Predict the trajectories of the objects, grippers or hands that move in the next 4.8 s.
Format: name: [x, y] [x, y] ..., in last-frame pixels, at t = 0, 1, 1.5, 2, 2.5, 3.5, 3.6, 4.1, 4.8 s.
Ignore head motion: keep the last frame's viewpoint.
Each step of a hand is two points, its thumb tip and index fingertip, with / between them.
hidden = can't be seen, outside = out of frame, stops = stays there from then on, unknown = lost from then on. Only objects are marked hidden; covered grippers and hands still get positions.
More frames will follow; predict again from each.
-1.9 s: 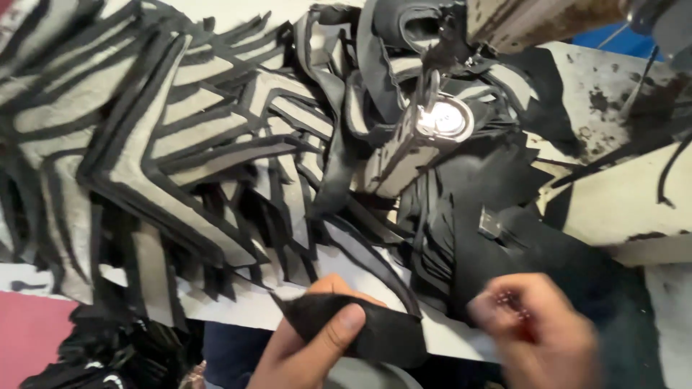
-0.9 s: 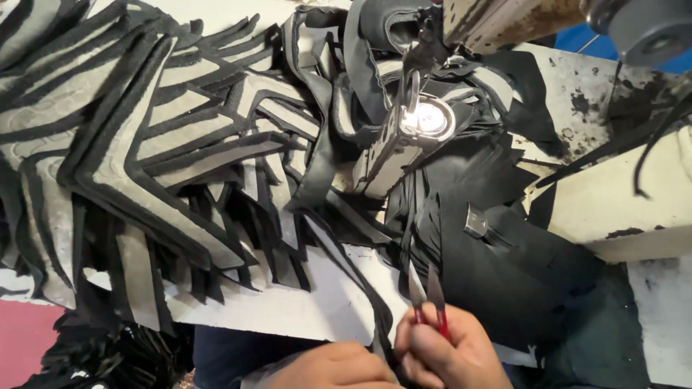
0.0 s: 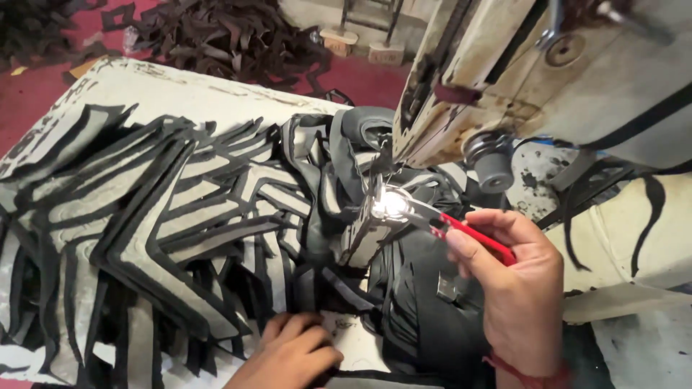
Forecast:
red thread snips: [460, 229] [449, 209] [460, 207] [460, 199] [460, 199] [459, 201] [460, 201] [450, 195] [452, 197]
left hand: [326, 373]/[337, 356] [388, 220]/[388, 205] [374, 227]/[374, 218] [370, 229]/[369, 224] [370, 228]/[372, 220] [369, 229]/[371, 221] [368, 228]/[369, 222] [370, 227]/[370, 222] [371, 226]/[368, 215]
right hand: [457, 242]/[466, 223] [458, 216]/[465, 206] [463, 205]/[475, 197] [463, 198]/[475, 191] [459, 197]/[475, 188] [464, 199]/[476, 191] [466, 198]/[476, 191] [460, 194]/[472, 184] [459, 197]/[473, 187]

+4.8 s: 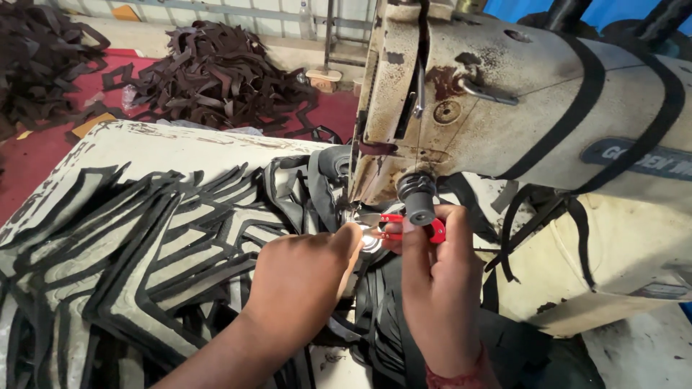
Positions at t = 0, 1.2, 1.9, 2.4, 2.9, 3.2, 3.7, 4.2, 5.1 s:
red thread snips: [400, 227] [421, 225] [463, 277] [496, 307] [422, 263] [455, 220] [471, 364] [425, 375] [436, 362]
small metal bobbin with black thread: hidden hidden [354, 245] [232, 267] [440, 368] [471, 361] [305, 320] [371, 354] [399, 361]
left hand: [339, 256]/[335, 247] [342, 257]/[342, 229] [351, 257]/[357, 230] [216, 288]/[233, 255] [431, 374]/[445, 350] [458, 365]/[468, 339] [306, 337]/[285, 314] [361, 372]/[364, 344] [250, 335]/[259, 335]
right hand: [406, 227]/[418, 216] [438, 228]/[441, 215] [474, 286]/[482, 278] [488, 293]/[472, 288] [387, 250]/[384, 242] [427, 220]/[430, 216] [425, 357]/[426, 336] [381, 372]/[383, 352] [403, 382]/[398, 365]

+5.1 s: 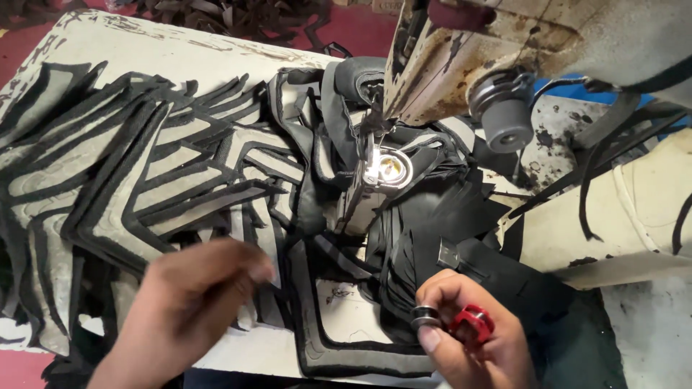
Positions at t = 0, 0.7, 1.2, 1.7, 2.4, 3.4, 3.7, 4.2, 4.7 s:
red thread snips: [470, 322] [471, 279] [470, 287] [469, 296] [465, 294] [456, 265] [458, 154] [450, 160] [440, 231]
small metal bobbin with black thread: [426, 318] [425, 274] [425, 283] [422, 296] [418, 288] [406, 267] [399, 165] [382, 172] [385, 167]
left hand: [258, 280]/[268, 281] [115, 220]/[112, 221] [66, 282]/[56, 242] [13, 264]/[20, 254] [145, 234]/[129, 229] [298, 248]/[307, 247] [341, 232]/[344, 231] [387, 251]/[388, 250] [409, 302]/[413, 296]
right hand: [430, 340]/[425, 321] [431, 297]/[424, 276] [433, 308]/[424, 285] [429, 317]/[422, 298] [424, 310]/[415, 291] [411, 277]/[406, 265] [411, 166]/[407, 162] [395, 177]/[409, 152] [410, 237]/[396, 241]

